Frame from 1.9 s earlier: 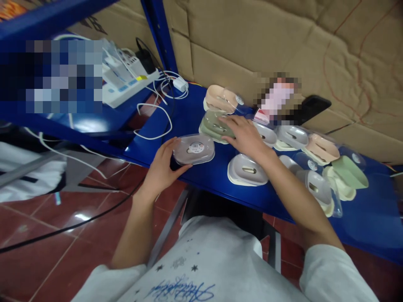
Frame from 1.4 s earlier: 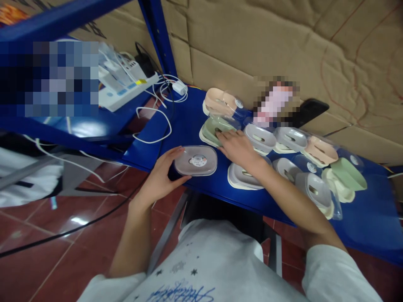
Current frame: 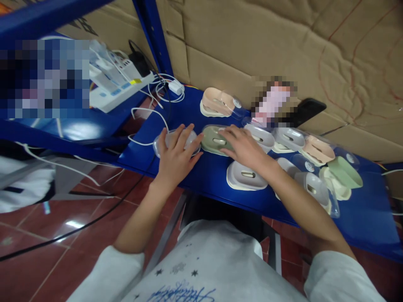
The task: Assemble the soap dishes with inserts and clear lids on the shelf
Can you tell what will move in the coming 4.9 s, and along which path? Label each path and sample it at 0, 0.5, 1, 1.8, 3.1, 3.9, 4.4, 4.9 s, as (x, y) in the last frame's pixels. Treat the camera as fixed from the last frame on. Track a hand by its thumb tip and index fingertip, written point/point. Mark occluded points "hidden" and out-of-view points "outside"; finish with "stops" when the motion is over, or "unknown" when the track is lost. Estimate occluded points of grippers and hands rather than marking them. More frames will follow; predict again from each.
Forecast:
grey soap dish with clear lid: (176, 144) (179, 133) stops
peach soap dish: (217, 102) (217, 102) (217, 102) (220, 103) (196, 165) (203, 168) (197, 166) (206, 162)
clear lid with sticker: (233, 102) (233, 102) (233, 102) (233, 102) (233, 102) (220, 106) (199, 164) (207, 161)
left hand: (200, 152)/(205, 136) (204, 148)/(210, 138) (207, 146)/(210, 137) (212, 109)/(209, 100) (187, 180)/(184, 171) (196, 181)/(191, 176) (197, 181)/(172, 157) (196, 179)/(191, 164)
right hand: (223, 148)/(217, 133) (228, 153)/(216, 140) (225, 148)/(218, 137) (228, 116)/(227, 99) (212, 178)/(200, 169) (226, 103)/(227, 102) (209, 175)/(197, 166) (211, 180)/(201, 163)

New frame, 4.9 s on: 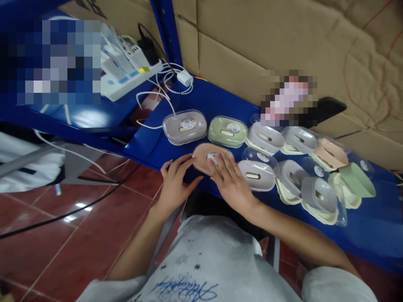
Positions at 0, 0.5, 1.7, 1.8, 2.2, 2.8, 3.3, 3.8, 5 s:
peach soap dish: (211, 159) (209, 156) (219, 131) stops
clear lid with sticker: (213, 158) (211, 156) (221, 129) stops
grey soap dish: (256, 175) (256, 175) (258, 174) (261, 174) (264, 174) (250, 186) (231, 183) (244, 181) (215, 166)
clear lid with sticker: (259, 156) (259, 156) (259, 156) (259, 156) (259, 156) (259, 156) (252, 157) (245, 178) (214, 165)
left hand: (200, 175)/(196, 159) (206, 172)/(197, 149) (225, 158)/(224, 142) (237, 177)/(240, 162) (247, 188)/(245, 164) (232, 195)/(238, 184) (216, 194)/(219, 185) (229, 195)/(234, 168) (212, 180)/(206, 164)
right hand: (215, 177)/(207, 159) (212, 175)/(211, 154) (257, 193)/(261, 177) (257, 193)/(260, 180) (267, 191)/(266, 183) (262, 186)/(264, 169) (256, 172)/(258, 156) (254, 198)/(257, 182) (263, 164)/(266, 144)

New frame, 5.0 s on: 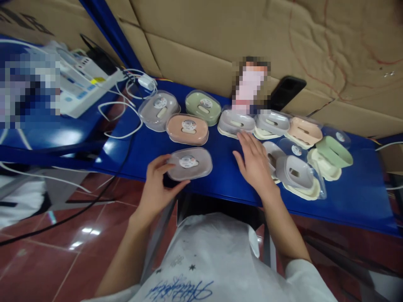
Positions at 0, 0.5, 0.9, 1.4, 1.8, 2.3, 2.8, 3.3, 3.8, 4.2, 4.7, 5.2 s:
grey soap dish: (190, 164) (176, 154) stops
clear lid with sticker: (188, 163) (174, 152) stops
grey soap dish: (236, 123) (232, 152) (226, 178) (222, 177) (222, 174) (223, 175) (225, 174) (225, 169) (227, 168) (227, 168) (226, 140) (226, 140)
clear lid with sticker: (237, 110) (237, 110) (237, 110) (231, 134) (224, 169) (226, 174) (227, 173) (227, 168) (228, 167) (229, 167) (228, 139) (228, 139)
cream soap dish base: (271, 175) (271, 175) (271, 175) (271, 175) (271, 175) (271, 175) (271, 175) (271, 175) (271, 175) (271, 175) (270, 172) (254, 177)
left hand: (188, 179)/(176, 164) (211, 187)/(212, 179) (220, 194)/(224, 184) (213, 192)/(217, 178) (213, 188)/(210, 166) (213, 189)/(220, 173) (215, 189)/(219, 173) (216, 183)/(220, 169) (218, 183)/(219, 167) (219, 183)/(221, 167) (242, 174)/(256, 169) (248, 195)/(258, 191)
right hand: (235, 153)/(234, 133) (230, 165)/(225, 156) (243, 177)/(230, 165) (231, 148)/(229, 133) (242, 183)/(234, 168) (235, 194)/(223, 184) (237, 192)/(221, 185) (241, 187)/(223, 177) (242, 186)/(224, 176) (239, 185)/(226, 175) (268, 195)/(263, 182) (266, 179)/(267, 166)

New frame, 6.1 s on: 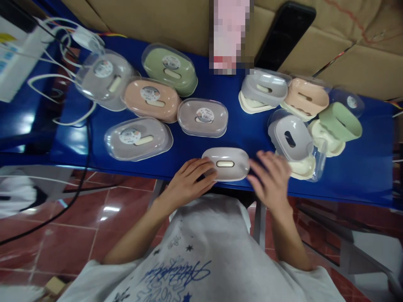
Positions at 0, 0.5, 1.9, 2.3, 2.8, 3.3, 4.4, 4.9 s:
grey slotted insert: (225, 164) (227, 162) (224, 159) (224, 159) (226, 157) (226, 154) (194, 140) (194, 140)
clear lid with sticker: (318, 159) (318, 159) (225, 158) (226, 158) (229, 157) (228, 153) (195, 137) (195, 137)
grey slotted insert: (291, 138) (272, 133) (257, 133) (257, 133) (257, 133) (257, 133) (257, 133) (254, 127)
cream soap dish base: (301, 168) (301, 168) (301, 168) (301, 168) (301, 168) (301, 168) (300, 165) (244, 175)
left hand: (212, 179)/(217, 175) (213, 177)/(221, 169) (213, 177)/(216, 157) (214, 176)/(216, 157) (215, 175)/(216, 158) (216, 173)/(218, 156) (212, 176)/(222, 172) (227, 185)/(233, 181)
right hand: (251, 172)/(250, 159) (264, 154)/(265, 140) (235, 178)/(226, 163) (233, 178)/(229, 164) (236, 176)/(230, 161) (240, 172)/(231, 156) (279, 180)/(287, 166) (255, 150)/(252, 136)

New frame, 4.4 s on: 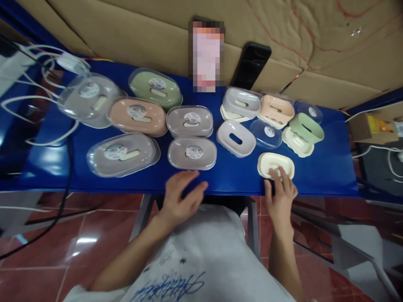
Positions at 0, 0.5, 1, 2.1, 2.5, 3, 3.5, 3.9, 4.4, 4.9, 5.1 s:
grey slotted insert: (236, 138) (235, 136) (230, 167) (227, 171) (226, 170) (225, 169) (282, 161) (293, 158) stops
cream soap dish base: (276, 166) (229, 180) (231, 182) hidden hidden hidden hidden hidden hidden hidden hidden
clear lid with sticker: (266, 133) (266, 133) (266, 133) (260, 155) (229, 167) (227, 167) (286, 159) (297, 155) stops
grey slotted insert: (242, 102) (242, 102) (242, 102) (242, 102) (242, 102) (242, 102) (242, 102) (241, 105) (253, 157) (229, 173) (237, 161)
cream soap dish base: (233, 116) (233, 116) (233, 116) (233, 116) (233, 116) (233, 116) (233, 116) (230, 116) (242, 131) (243, 132) (242, 141)
left hand: (200, 184)/(209, 179) (216, 192)/(222, 188) (215, 184)/(225, 178) (215, 186)/(221, 179) (214, 187)/(219, 179) (213, 185)/(217, 179) (211, 182)/(218, 174) (209, 180)/(216, 176) (223, 181)/(235, 170) (215, 187)/(225, 182) (225, 177)/(234, 170)
right hand: (263, 182)/(269, 168) (238, 157)/(235, 144) (241, 189)/(234, 177) (262, 174)/(267, 161) (234, 188)/(233, 178) (234, 187)/(230, 178) (283, 179)/(290, 167) (249, 119)/(248, 108) (257, 179)/(252, 172) (253, 153)/(244, 140) (260, 161)/(258, 145)

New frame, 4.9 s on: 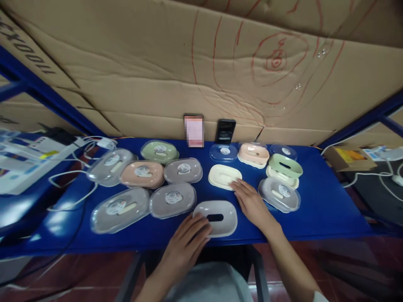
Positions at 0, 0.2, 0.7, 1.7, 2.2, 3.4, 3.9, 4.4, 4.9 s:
grey slotted insert: (279, 195) (279, 195) (279, 195) (279, 195) (279, 195) (279, 195) (279, 195) (273, 196) (229, 184)
clear lid with sticker: (281, 192) (281, 192) (281, 192) (281, 192) (281, 192) (281, 192) (281, 192) (275, 193) (230, 181)
grey slotted insert: (215, 218) (221, 205) (224, 197) (220, 201) (220, 199) (214, 197) (216, 172) (216, 168) (216, 168)
cream soap dish base: (225, 177) (224, 186) hidden hidden hidden hidden hidden hidden hidden
clear lid with sticker: (223, 154) (223, 154) (223, 154) (226, 181) (223, 198) (217, 196) (218, 170) (218, 166) (218, 166)
left hand: (203, 237)/(212, 230) (211, 223)/(218, 215) (216, 215)/(222, 207) (215, 215)/(220, 203) (216, 215)/(220, 201) (214, 213)/(215, 196) (213, 213)/(220, 200) (216, 219)/(224, 212) (227, 218)/(231, 202)
right hand: (238, 195)/(228, 184) (246, 203)/(240, 187) (236, 212)/(229, 200) (234, 196)/(230, 180) (233, 216)/(224, 202) (240, 214)/(220, 207) (235, 187)/(220, 176) (264, 209)/(267, 191) (275, 188)/(276, 177)

